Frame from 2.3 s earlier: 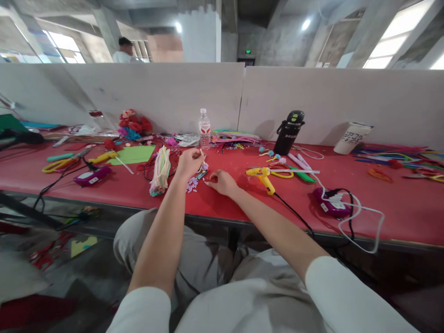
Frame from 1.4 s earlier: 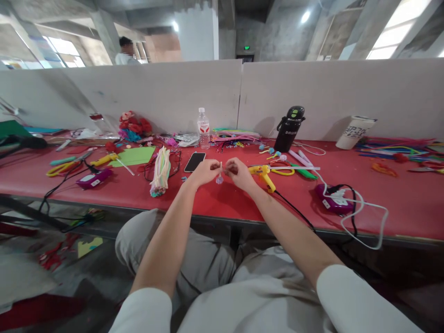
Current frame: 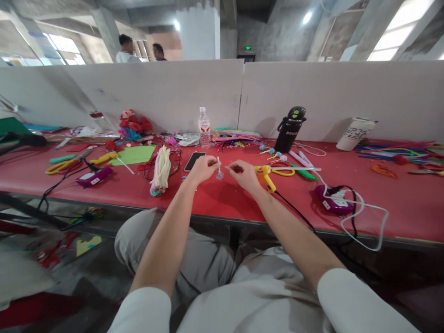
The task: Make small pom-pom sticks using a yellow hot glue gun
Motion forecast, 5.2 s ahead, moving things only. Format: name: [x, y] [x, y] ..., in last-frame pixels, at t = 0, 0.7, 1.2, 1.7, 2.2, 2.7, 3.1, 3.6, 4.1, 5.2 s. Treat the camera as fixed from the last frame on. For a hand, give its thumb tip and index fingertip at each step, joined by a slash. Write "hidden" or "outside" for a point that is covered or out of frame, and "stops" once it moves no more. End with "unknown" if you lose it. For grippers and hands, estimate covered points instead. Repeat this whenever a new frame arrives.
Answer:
yellow hot glue gun: [264, 172] [264, 172] [264, 172] [264, 172] [264, 172] [264, 172] [264, 172] [264, 172] [264, 172] [254, 170]
left hand: [221, 165]/[219, 169] [221, 163]/[219, 168] [219, 161]/[217, 165] [223, 161]/[221, 162] [224, 162]/[222, 164] [225, 162]/[223, 164] [225, 163]/[224, 165] [225, 163]/[224, 164] [221, 160]/[221, 160] [219, 159]/[216, 156]
right hand: [228, 169]/[228, 171] [225, 175]/[221, 175] [226, 175]/[221, 175] [225, 169]/[230, 170] [224, 170]/[233, 172] [225, 170]/[233, 172] [224, 171]/[234, 172] [227, 170]/[232, 172] [227, 170]/[231, 172] [251, 178]/[252, 174]

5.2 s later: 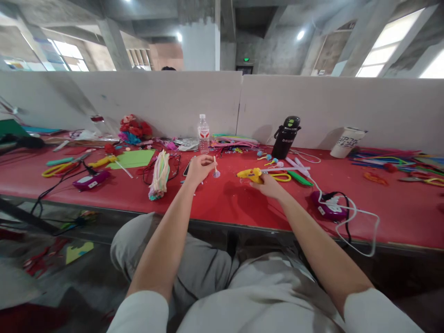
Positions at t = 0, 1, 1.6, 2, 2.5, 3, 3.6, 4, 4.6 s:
yellow hot glue gun: [253, 175] [243, 178] [243, 178] [242, 177] [243, 178] [249, 177] [257, 177] stops
stick with lavender pom-pom: [216, 169] [219, 173] [219, 173] [219, 173] [217, 170] [212, 168] [198, 161] [201, 165] [218, 178]
tiny pipe cleaner piece: hidden hidden hidden hidden hidden hidden [203, 181] [208, 178] [222, 171]
left hand: [218, 164]/[215, 161] [220, 168]/[218, 164] [219, 167]/[218, 163] [219, 167]/[217, 163] [217, 165]/[215, 162] [212, 162]/[210, 158] [198, 154]/[197, 152] [200, 159]/[200, 156] [222, 171]/[222, 171]
right hand: [250, 183]/[251, 179] [236, 185]/[238, 188] stops

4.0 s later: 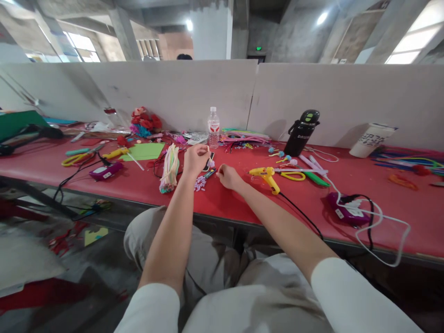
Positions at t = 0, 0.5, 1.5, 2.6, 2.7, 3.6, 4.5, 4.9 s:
stick with lavender pom-pom: [211, 160] [229, 174] [231, 178] [228, 169] [228, 169] [226, 170] [230, 167] [230, 167]
tiny pipe cleaner piece: [217, 174] [233, 166] [235, 167] [232, 171] [231, 171] [228, 174] [232, 172] hidden
left hand: [210, 153]/[210, 151] [232, 167]/[232, 167] [237, 170]/[234, 175] [233, 160]/[230, 164] [233, 160]/[230, 164] [229, 162]/[228, 165] [232, 159]/[230, 159] [233, 159]/[232, 160]
right hand: [218, 174]/[217, 173] [235, 167]/[235, 167] [236, 167]/[237, 170] [236, 171]/[234, 172] [234, 173]/[233, 174] [231, 175]/[227, 176] [233, 169]/[239, 174] [233, 171]/[240, 173]

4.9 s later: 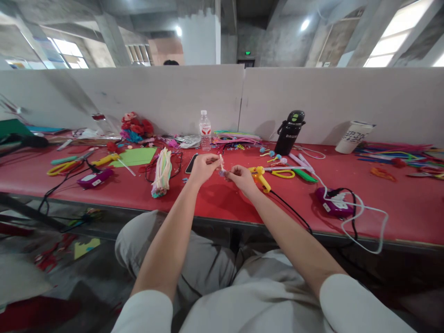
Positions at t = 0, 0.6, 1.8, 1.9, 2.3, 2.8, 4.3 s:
yellow hot glue gun: [260, 174] [260, 174] [256, 174] [254, 174] [248, 172] stops
right hand: [225, 172]/[232, 174] [226, 172]/[232, 174] [255, 183]/[259, 179] [249, 181]/[251, 177] [243, 179]/[243, 183] [241, 180]/[243, 185] [241, 181]/[239, 181]

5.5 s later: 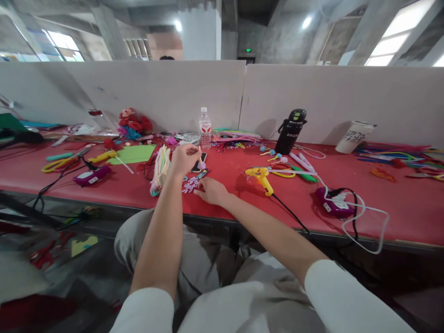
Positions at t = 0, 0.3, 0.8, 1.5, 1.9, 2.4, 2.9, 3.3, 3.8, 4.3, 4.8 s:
stick with lavender pom-pom: [201, 161] [204, 167] [219, 178] [223, 179] [222, 173] [218, 169] [218, 170] [219, 170] [219, 166] stops
tiny pipe cleaner piece: [195, 190] [207, 183] [223, 170] [227, 169] [227, 167] [223, 171] [222, 172] [223, 173] hidden hidden hidden
left hand: [203, 151]/[202, 153] [207, 159]/[207, 158] [221, 170]/[221, 170] [226, 170]/[224, 175] [224, 165]/[222, 169] [218, 160]/[219, 164] [219, 160]/[218, 165] [219, 160]/[218, 166] [220, 158]/[219, 161] [222, 159]/[220, 159] [223, 158]/[221, 160]
right hand: [196, 191]/[200, 190] [209, 183]/[209, 183] [224, 171]/[225, 174] [228, 169]/[227, 172] [230, 167]/[229, 169] [226, 171]/[225, 173] [225, 175]/[223, 176] [225, 174]/[224, 175] [229, 169]/[230, 171] stops

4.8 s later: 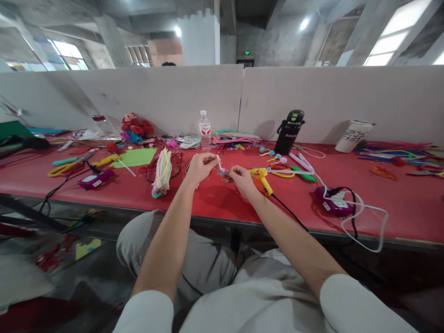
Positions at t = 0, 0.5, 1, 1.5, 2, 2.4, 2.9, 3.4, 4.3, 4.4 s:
yellow hot glue gun: [262, 175] [262, 175] [262, 175] [262, 175] [262, 175] [262, 175] [259, 175] [240, 171] stops
right hand: [225, 171]/[231, 175] [225, 172]/[232, 175] [225, 171]/[232, 175] [228, 170]/[231, 174] [229, 170]/[233, 173] [232, 177]/[236, 186] [256, 184]/[262, 181] [235, 179]/[237, 184] [236, 180]/[241, 187] [236, 180]/[242, 188]

